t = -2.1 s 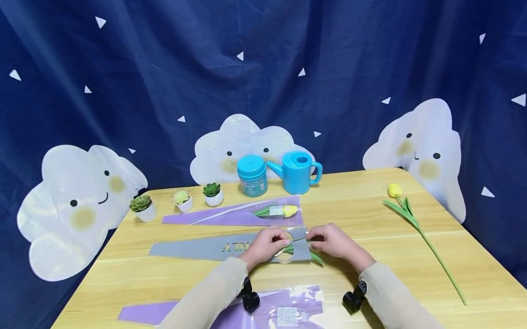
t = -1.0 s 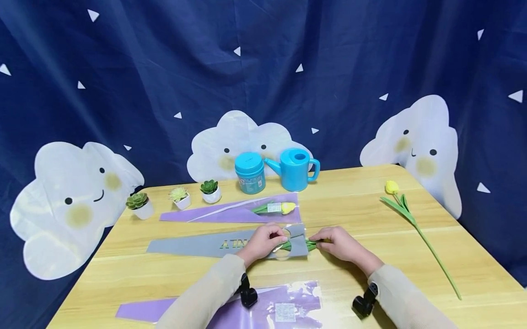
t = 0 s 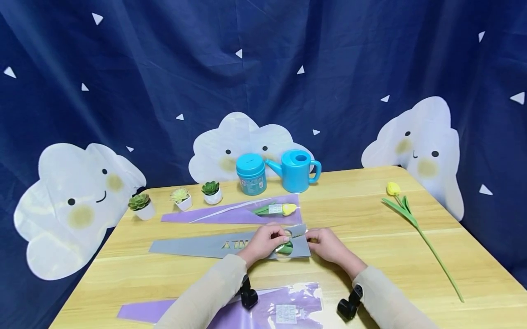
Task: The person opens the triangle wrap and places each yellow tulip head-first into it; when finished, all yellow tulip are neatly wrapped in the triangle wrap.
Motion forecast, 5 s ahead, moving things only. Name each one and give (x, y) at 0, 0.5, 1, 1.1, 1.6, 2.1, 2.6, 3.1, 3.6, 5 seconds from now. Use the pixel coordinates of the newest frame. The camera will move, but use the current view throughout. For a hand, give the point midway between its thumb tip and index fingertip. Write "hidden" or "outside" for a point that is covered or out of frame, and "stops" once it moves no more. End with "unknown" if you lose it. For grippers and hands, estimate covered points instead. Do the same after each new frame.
yellow tulip: (284, 248) (284, 248) (284, 247) (284, 247) (283, 248) (280, 247) (277, 245) (276, 246) (267, 238) (267, 238)
left hand: (286, 242) (286, 242) (286, 241) (286, 241) (286, 241) (285, 239) (282, 237) (283, 237) (274, 225) (292, 302)
right hand: (302, 243) (315, 239) (315, 243) (314, 242) (306, 241) (296, 242) (291, 240) (296, 237) (348, 223) (432, 252)

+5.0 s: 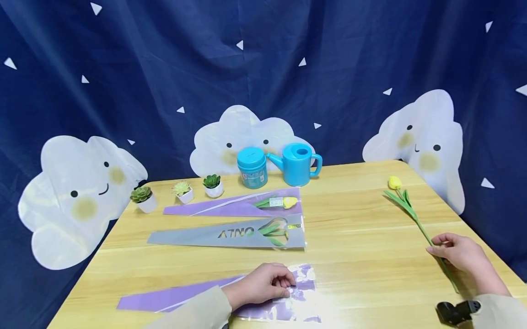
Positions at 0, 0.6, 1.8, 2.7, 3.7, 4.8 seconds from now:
yellow tulip: (418, 223) (421, 223) (381, 226) (356, 245) (329, 248) (333, 253)
purple triangle flower wrap: (226, 296) (223, 281) (224, 271) stops
left hand: (292, 294) (288, 285) (283, 273) stops
right hand: (432, 246) (430, 245) (359, 248) (324, 258) (307, 266) (335, 253)

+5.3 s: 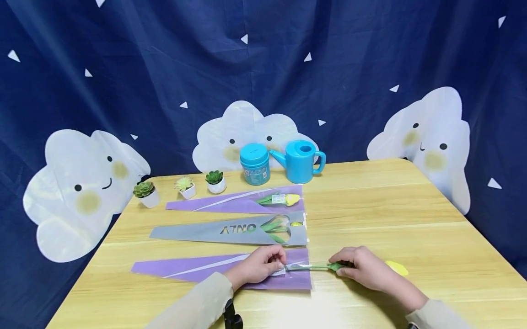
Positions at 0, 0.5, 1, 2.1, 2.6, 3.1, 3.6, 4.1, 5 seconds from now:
yellow tulip: (331, 266) (317, 271) (309, 269) (308, 270) (298, 268) (291, 269) (290, 269) (289, 268) (281, 273)
right hand: (332, 269) (319, 275) (309, 273) (335, 273) (323, 273) (309, 271) (317, 256) (326, 266) (311, 271)

